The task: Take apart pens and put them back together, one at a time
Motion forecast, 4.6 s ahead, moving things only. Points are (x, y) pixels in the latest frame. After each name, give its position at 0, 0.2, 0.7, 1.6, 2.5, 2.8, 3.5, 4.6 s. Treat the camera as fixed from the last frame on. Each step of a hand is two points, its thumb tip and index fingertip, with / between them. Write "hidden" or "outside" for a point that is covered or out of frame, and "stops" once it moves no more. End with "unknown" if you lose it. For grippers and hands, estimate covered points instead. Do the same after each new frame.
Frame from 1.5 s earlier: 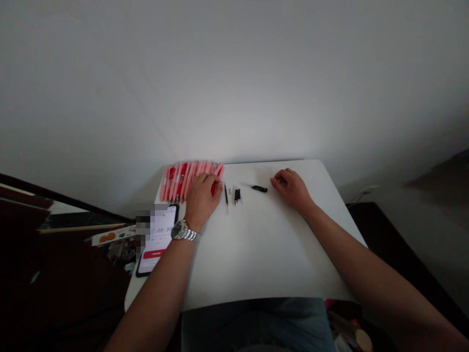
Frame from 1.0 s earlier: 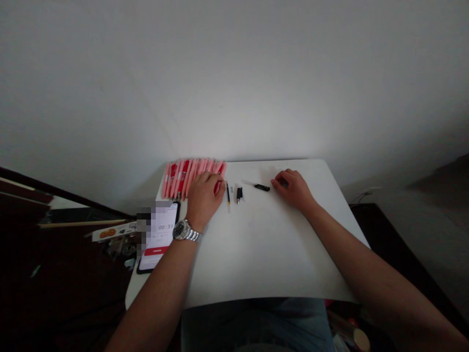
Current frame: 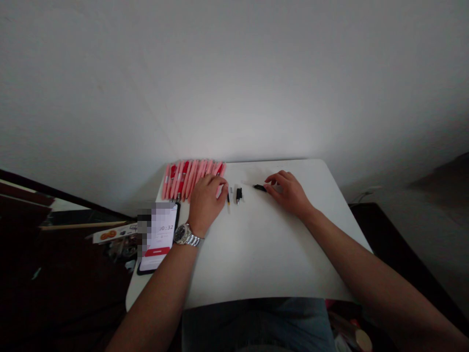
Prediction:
small white plastic pen insert: (234, 191) (234, 191) (234, 191) hidden hidden hidden (240, 187) (245, 190)
left hand: (226, 185)/(227, 185) (227, 186)/(230, 186) (232, 188)/(234, 187) (241, 192)/(242, 190) (244, 202)/(243, 193) (243, 202)/(244, 194) (238, 192)/(240, 184) (241, 192)/(241, 189)
right hand: (266, 186)/(266, 184) (262, 189)/(261, 184) (263, 189)/(263, 186) (260, 193)/(257, 190) (263, 188)/(261, 185) (263, 188)/(260, 186) (262, 190)/(259, 187) (259, 195)/(253, 191)

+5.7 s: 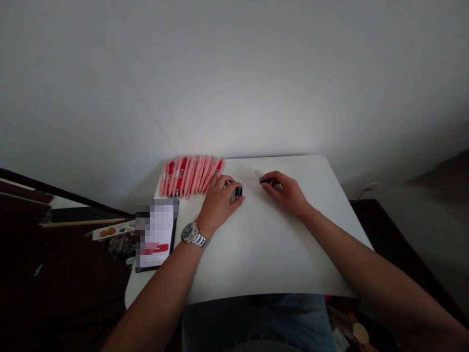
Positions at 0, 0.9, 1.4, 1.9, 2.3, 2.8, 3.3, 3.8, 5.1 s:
thin black pen plunger: (237, 193) (245, 193) (236, 179) (240, 182) (244, 185) (244, 185) (248, 185) (258, 177) hidden
left hand: (242, 197)/(243, 187) (241, 192)/(242, 192) (233, 183)/(234, 184) (236, 184)/(237, 184) (239, 187)/(241, 185) (239, 187)/(240, 185) (240, 188)/(243, 185) (238, 186)/(241, 183) (236, 185)/(238, 183)
right hand: (263, 185)/(262, 180) (262, 186)/(261, 182) (262, 186)/(260, 183) (262, 187)/(258, 184) (260, 189)/(257, 186) (260, 190)/(256, 187) (259, 190)/(256, 187) (263, 185)/(263, 181) (266, 182)/(269, 173)

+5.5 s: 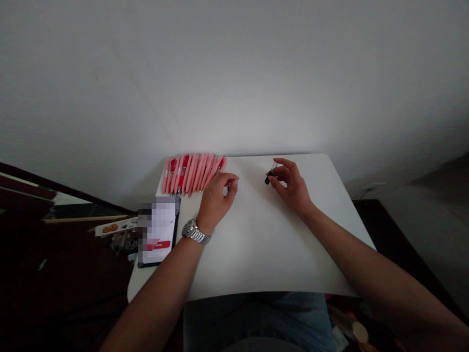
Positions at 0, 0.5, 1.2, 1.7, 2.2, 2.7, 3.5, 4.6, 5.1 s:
black ink refill: hidden hidden hidden (229, 195) (229, 195) (229, 195) (227, 187) (225, 177) (226, 172)
left hand: (237, 182)/(239, 180) (237, 182)/(239, 181) (235, 181)/(237, 181) (230, 180)/(232, 180) (229, 183)/(232, 180) (228, 187)/(227, 185) (227, 189)/(224, 191) (229, 176)/(226, 179) (225, 173)/(222, 170)
right hand: (270, 179)/(275, 161) (274, 174)/(281, 160) (273, 176)/(281, 162) (273, 177)/(277, 162) (270, 178)/(273, 165) (270, 178)/(272, 166) (271, 178)/(272, 166) (270, 179)/(271, 168) (267, 184)/(265, 174)

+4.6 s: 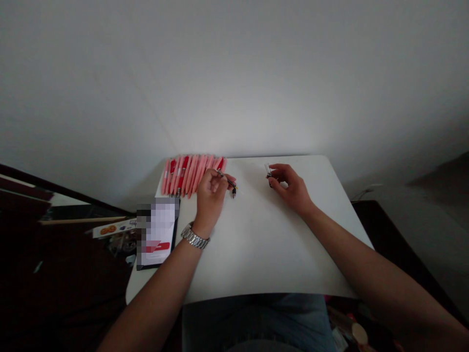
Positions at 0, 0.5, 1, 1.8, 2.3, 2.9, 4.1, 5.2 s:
clear pen barrel with black clip: (270, 176) (268, 180) (265, 185) (264, 190) (265, 190) (269, 183) stops
black ink refill: (225, 179) (226, 174) (232, 175) (245, 184) (247, 185) (252, 177) stops
left hand: (228, 177)/(226, 180) (225, 174)/(222, 172) (230, 175)/(226, 175) (246, 187)/(243, 183) (247, 188)/(244, 184) (236, 180)/(234, 180) (231, 188)/(233, 181) (233, 180)/(232, 177)
right hand: (270, 180)/(270, 169) (267, 185)/(264, 176) (263, 189)/(257, 184) (260, 193)/(252, 188) (260, 192)/(254, 187) (266, 187)/(260, 181) stops

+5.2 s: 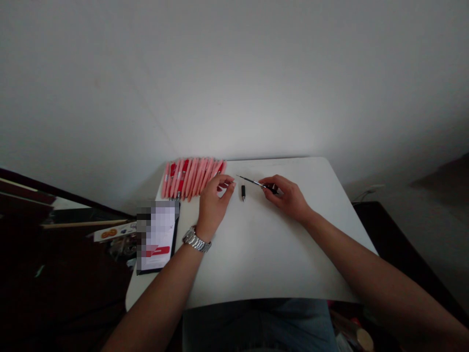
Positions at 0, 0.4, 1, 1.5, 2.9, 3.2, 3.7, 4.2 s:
left hand: (233, 183)/(233, 180) (230, 179)/(229, 177) (234, 182)/(232, 178) (238, 184)/(235, 179) (242, 193)/(245, 189) (244, 196)/(248, 189) (249, 200)/(249, 191) (243, 197)/(249, 192)

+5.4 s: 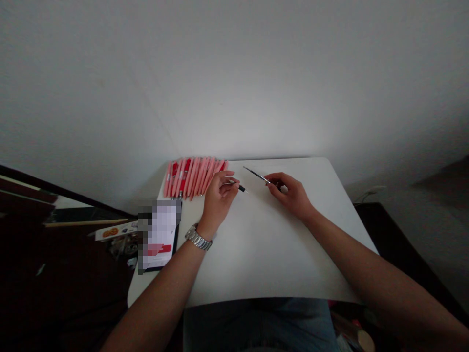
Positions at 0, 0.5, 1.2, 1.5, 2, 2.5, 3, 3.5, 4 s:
black ink refill: (256, 174) (255, 175) (253, 180) (252, 182) (252, 183) stops
pen front section with black grip: (239, 187) (238, 184) (225, 176) (226, 176) (227, 176) (232, 178) (239, 181) stops
left hand: (241, 185)/(234, 175) (238, 182)/(236, 177) (221, 175)/(219, 175) (221, 175)/(220, 175) (221, 175)/(222, 175) (228, 177)/(226, 176) (236, 181)/(233, 179) (239, 182)/(235, 180) (239, 183)/(235, 180)

